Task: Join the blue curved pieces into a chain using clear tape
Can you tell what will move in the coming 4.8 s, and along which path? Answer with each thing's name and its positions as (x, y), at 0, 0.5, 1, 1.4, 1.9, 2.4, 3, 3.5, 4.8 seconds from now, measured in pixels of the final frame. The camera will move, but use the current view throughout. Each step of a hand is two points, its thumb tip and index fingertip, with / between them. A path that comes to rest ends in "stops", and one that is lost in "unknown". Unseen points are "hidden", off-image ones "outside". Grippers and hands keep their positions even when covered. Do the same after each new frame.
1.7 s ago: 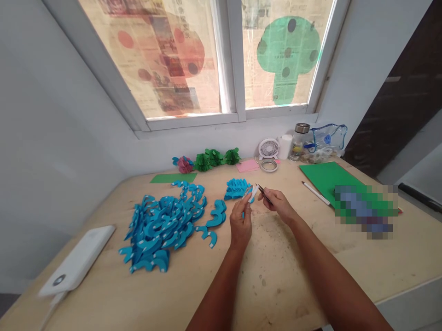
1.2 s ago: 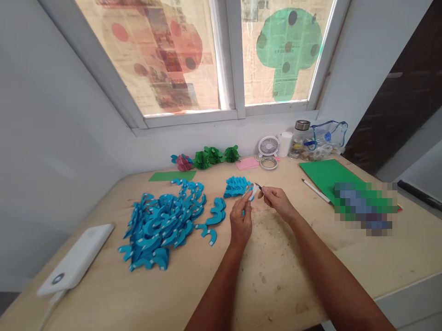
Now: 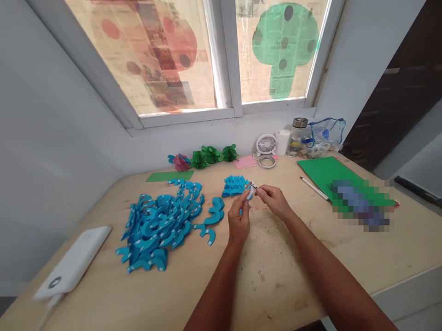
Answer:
blue curved piece: (251, 188) (251, 188) (251, 188) (251, 187) (251, 188) (250, 187) (250, 187) (248, 192) (246, 198)
blue curved piece: (249, 197) (249, 197) (249, 197) (249, 197) (249, 197) (249, 197) (248, 197) (245, 220) (245, 220)
left hand: (248, 203)/(249, 191) (246, 202)/(248, 191) (247, 202)/(248, 191) (248, 203)/(249, 191) (247, 203)/(249, 191) (247, 202)/(249, 191) (244, 202)/(244, 190) (243, 201)/(242, 189) (258, 208)/(261, 196)
right hand: (257, 191)/(256, 198) (255, 193)/(255, 198) (254, 193)/(254, 198) (255, 193)/(253, 198) (255, 193)/(252, 198) (255, 192)/(254, 197) (253, 194)/(252, 197) (251, 196)/(250, 201) (258, 190)/(260, 190)

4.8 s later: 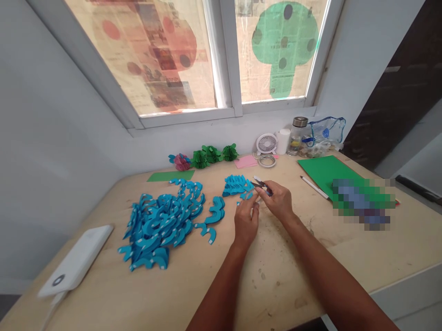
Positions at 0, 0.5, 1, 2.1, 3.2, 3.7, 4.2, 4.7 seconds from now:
small thread snips: (262, 187) (255, 194) (250, 202) (251, 204) (250, 204) (252, 202) (259, 201) (264, 208)
blue curved piece: (246, 197) (241, 197) (239, 201) (239, 202) (238, 201) (236, 200) (234, 202) (235, 208)
left hand: (258, 207)/(261, 195) (241, 200)/(239, 193) (240, 199)/(242, 196) (240, 202)/(230, 191) (240, 203)/(231, 186) (235, 203)/(222, 188) (229, 208)/(222, 191) (235, 211)/(225, 197)
right hand: (258, 189)/(260, 189) (251, 198)/(256, 197) (247, 207)/(251, 203) (247, 209)/(250, 204) (247, 211)/(250, 205) (249, 207)/(254, 204) (255, 203)/(261, 201) (263, 209)/(269, 206)

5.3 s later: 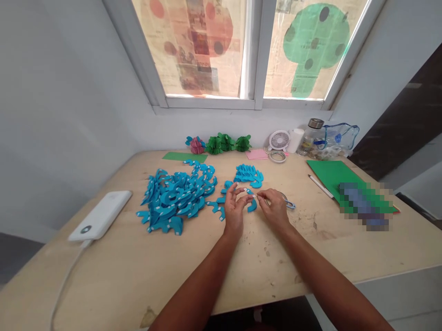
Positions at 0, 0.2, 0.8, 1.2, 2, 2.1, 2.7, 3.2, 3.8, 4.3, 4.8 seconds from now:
left hand: (246, 195)/(237, 184) (248, 196)/(239, 184) (248, 200)/(242, 185) (241, 203)/(237, 186) (243, 197)/(233, 185) (244, 196)/(232, 184) (247, 199)/(230, 183) (245, 201)/(234, 181) stops
right hand: (259, 197)/(257, 198) (259, 199)/(258, 202) (258, 200)/(258, 204) (254, 205)/(253, 198) (255, 197)/(259, 183) (253, 199)/(258, 184) (251, 204)/(256, 189) (254, 204)/(253, 207) (256, 205)/(255, 208) stops

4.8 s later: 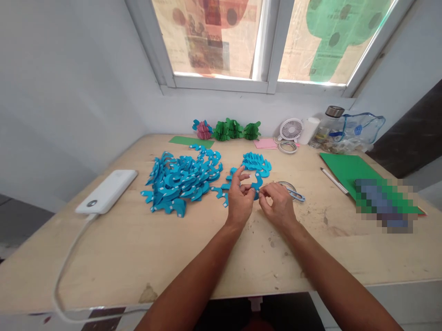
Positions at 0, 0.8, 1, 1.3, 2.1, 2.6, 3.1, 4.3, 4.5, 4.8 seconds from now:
blue curved piece: (259, 180) (262, 181) (262, 181) (263, 181) (260, 182) (261, 182) (263, 183) (263, 182) (263, 184) (266, 187)
blue curved piece: (256, 194) (258, 191) (258, 191) (258, 191) (256, 192) (257, 191) (258, 191) (259, 196) (261, 201) (267, 205)
left hand: (253, 191)/(245, 168) (253, 192)/(252, 168) (253, 193)/(253, 168) (254, 192)/(253, 169) (253, 191)/(248, 166) (252, 193)/(250, 166) (254, 194)/(253, 168) (259, 192)/(250, 168) (263, 192)/(250, 168) (269, 197)/(256, 169)
right hand: (262, 194)/(261, 199) (262, 192)/(262, 197) (262, 193)/(263, 198) (262, 192)/(263, 197) (262, 193)/(261, 198) (261, 194)/(261, 198) (261, 194)/(261, 198) (262, 193)/(265, 199) (270, 186)/(267, 190) (268, 186)/(267, 187)

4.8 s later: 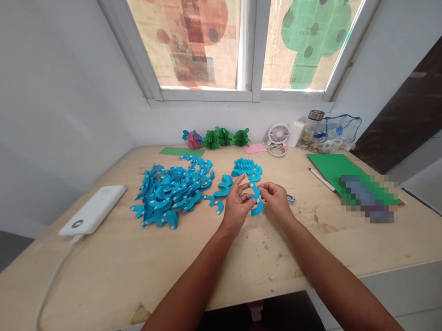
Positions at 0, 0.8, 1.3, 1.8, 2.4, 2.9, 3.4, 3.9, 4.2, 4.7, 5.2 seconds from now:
blue curved piece: (256, 191) (260, 194) (247, 187) (245, 185) (253, 191) stops
blue curved piece: (258, 209) (260, 212) (250, 203) (247, 201) hidden hidden hidden hidden hidden hidden hidden
left hand: (259, 200)/(245, 174) (262, 203)/(250, 176) (249, 194)/(235, 172) (245, 191)/(233, 173) (249, 193)/(251, 195) stops
right hand: (258, 189)/(258, 190) (260, 188)/(262, 191) (261, 187)/(262, 190) (251, 197)/(249, 201) (258, 187)/(257, 191) (255, 193)/(253, 196) stops

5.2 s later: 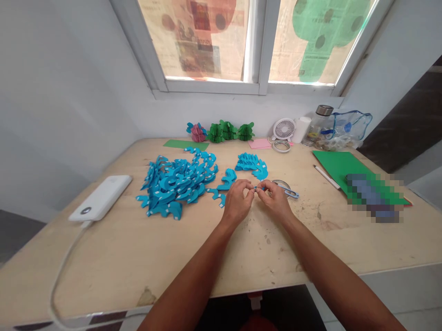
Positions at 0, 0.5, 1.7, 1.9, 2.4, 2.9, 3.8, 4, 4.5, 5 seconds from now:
blue curved piece: (255, 188) (255, 184) (255, 181) (251, 180) (244, 179) (261, 189) (267, 194) (255, 188) (255, 191) (254, 193)
blue curved piece: hidden (259, 181) (257, 192) (255, 193) (248, 194) (255, 205) (263, 209) (254, 205) (252, 208) (251, 208)
left hand: (252, 191)/(255, 192) (249, 187)/(251, 188) (253, 181)/(244, 174) (251, 181)/(238, 171) (247, 187)/(237, 172) (261, 190)/(255, 175) (264, 198)/(260, 178) (256, 192)/(253, 180) (258, 188)/(255, 186) (257, 189)/(255, 187)
right hand: (258, 190)/(257, 193) (265, 184)/(263, 185) (259, 187)/(261, 191) (256, 190)/(258, 194) (249, 197)/(251, 200) (265, 182)/(262, 183) (267, 180)/(268, 183) (266, 181)/(266, 184) (259, 187)/(259, 191) (258, 189)/(257, 192)

